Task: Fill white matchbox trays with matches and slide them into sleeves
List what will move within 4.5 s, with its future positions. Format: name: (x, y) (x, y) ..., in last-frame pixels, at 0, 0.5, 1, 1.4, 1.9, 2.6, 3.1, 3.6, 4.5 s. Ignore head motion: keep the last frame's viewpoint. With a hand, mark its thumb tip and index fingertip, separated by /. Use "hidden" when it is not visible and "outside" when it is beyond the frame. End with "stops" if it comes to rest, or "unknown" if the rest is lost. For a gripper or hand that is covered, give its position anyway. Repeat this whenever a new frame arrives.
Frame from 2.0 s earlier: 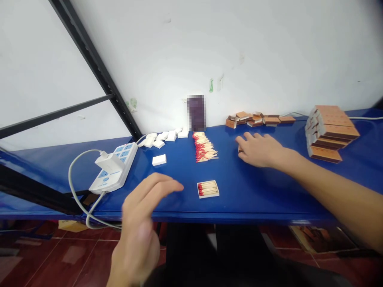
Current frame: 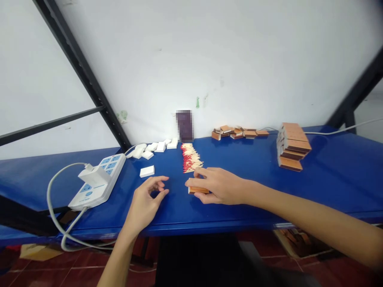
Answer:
brown matchbox sleeve: (199, 190) (300, 162) (294, 158) (291, 161) stops
white matchbox tray: (147, 171) (150, 171) (158, 185) (158, 185) (158, 185) (158, 185) (164, 190) (189, 199) (189, 198)
left hand: (168, 189)/(169, 180) (153, 183)/(154, 173) (135, 183)/(126, 205) (138, 184)/(125, 206) (143, 185)/(129, 204) (143, 185)/(136, 195) (142, 186)/(133, 197) (167, 186)/(168, 189) (189, 206)/(186, 191)
right hand: (198, 195)/(190, 190) (300, 168)/(294, 162) (299, 163)/(294, 161) (235, 145)/(229, 138) (215, 133)/(213, 134) (202, 177)/(193, 175) (165, 196)/(154, 190) (197, 206)/(198, 200) (202, 170)/(202, 168)

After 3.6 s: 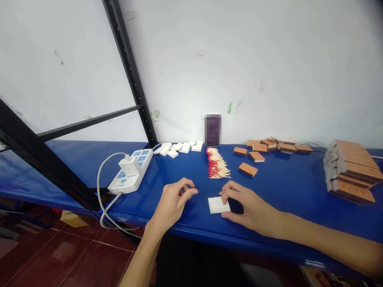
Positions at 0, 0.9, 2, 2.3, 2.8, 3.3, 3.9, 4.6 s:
small bunch of red-tipped matches: hidden (219, 176) (220, 183) (220, 185) (223, 187) (225, 187) stops
left hand: (195, 187)/(195, 190) (214, 212)/(211, 196) (214, 212)/(211, 201) (216, 214)/(211, 203) (216, 213)/(211, 202) (216, 213)/(212, 203) (217, 220)/(213, 208) (218, 219)/(214, 207)
right hand: (225, 214)/(226, 209) (229, 177)/(227, 175) (226, 184)/(227, 187) (227, 187)/(229, 190) (229, 185)/(228, 188) (234, 193)/(227, 192) (228, 192)/(230, 197) (227, 193)/(228, 197)

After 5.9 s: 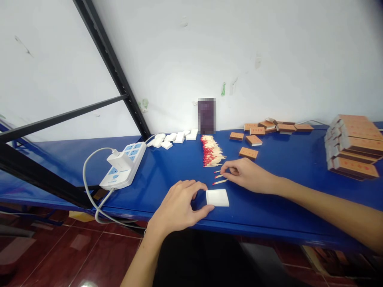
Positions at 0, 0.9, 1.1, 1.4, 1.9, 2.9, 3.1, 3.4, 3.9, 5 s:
right hand: (223, 174)/(223, 178) (225, 169)/(221, 169) (221, 170)/(224, 175) (214, 168)/(214, 171) (212, 167)/(212, 169) (217, 170)/(214, 167) (217, 169)/(215, 167) (217, 169)/(215, 168) (216, 169)/(217, 172) (216, 166)/(212, 167)

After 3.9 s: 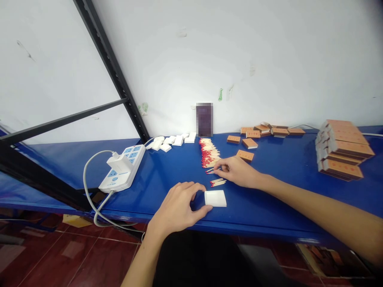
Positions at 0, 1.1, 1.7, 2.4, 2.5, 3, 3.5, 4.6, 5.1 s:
right hand: (215, 171)/(215, 174) (214, 168)/(210, 169) (213, 169)/(211, 171) (218, 175)/(221, 179) (217, 176)/(219, 178) (219, 180)/(218, 184) (223, 174)/(219, 178) (224, 175)/(225, 177) (221, 177)/(224, 180)

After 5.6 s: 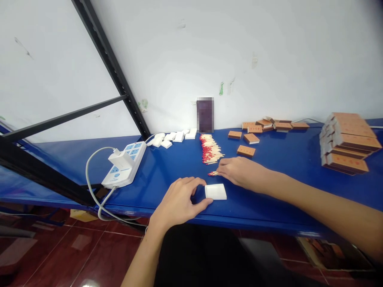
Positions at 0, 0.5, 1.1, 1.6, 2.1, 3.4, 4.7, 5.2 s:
white matchbox tray: (215, 191) (215, 191) (215, 191) (215, 191) (211, 186) (212, 189) (214, 189) (211, 185)
small bunch of red-tipped matches: (215, 173) (217, 170) (218, 174) (216, 173) (213, 175) (211, 190) (214, 190) (211, 187)
right hand: (220, 173)/(222, 177) (222, 170)/(224, 173) (221, 173)/(219, 176) (220, 174)/(221, 175) (217, 177)/(220, 179) (216, 169)/(217, 173) (214, 189)/(216, 191) (213, 186)/(213, 185)

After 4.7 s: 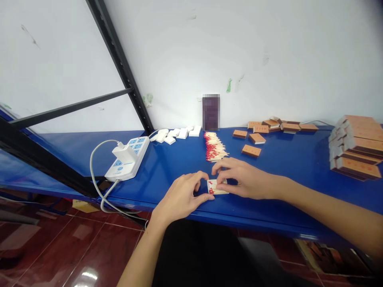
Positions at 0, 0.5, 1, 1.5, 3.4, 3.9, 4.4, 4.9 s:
right hand: (218, 187)/(219, 189) (217, 184)/(216, 183) (218, 183)/(219, 185) (220, 187)/(223, 190) (220, 163)/(215, 164) (219, 162)/(213, 164) (219, 162)/(212, 162) (223, 163)/(219, 161)

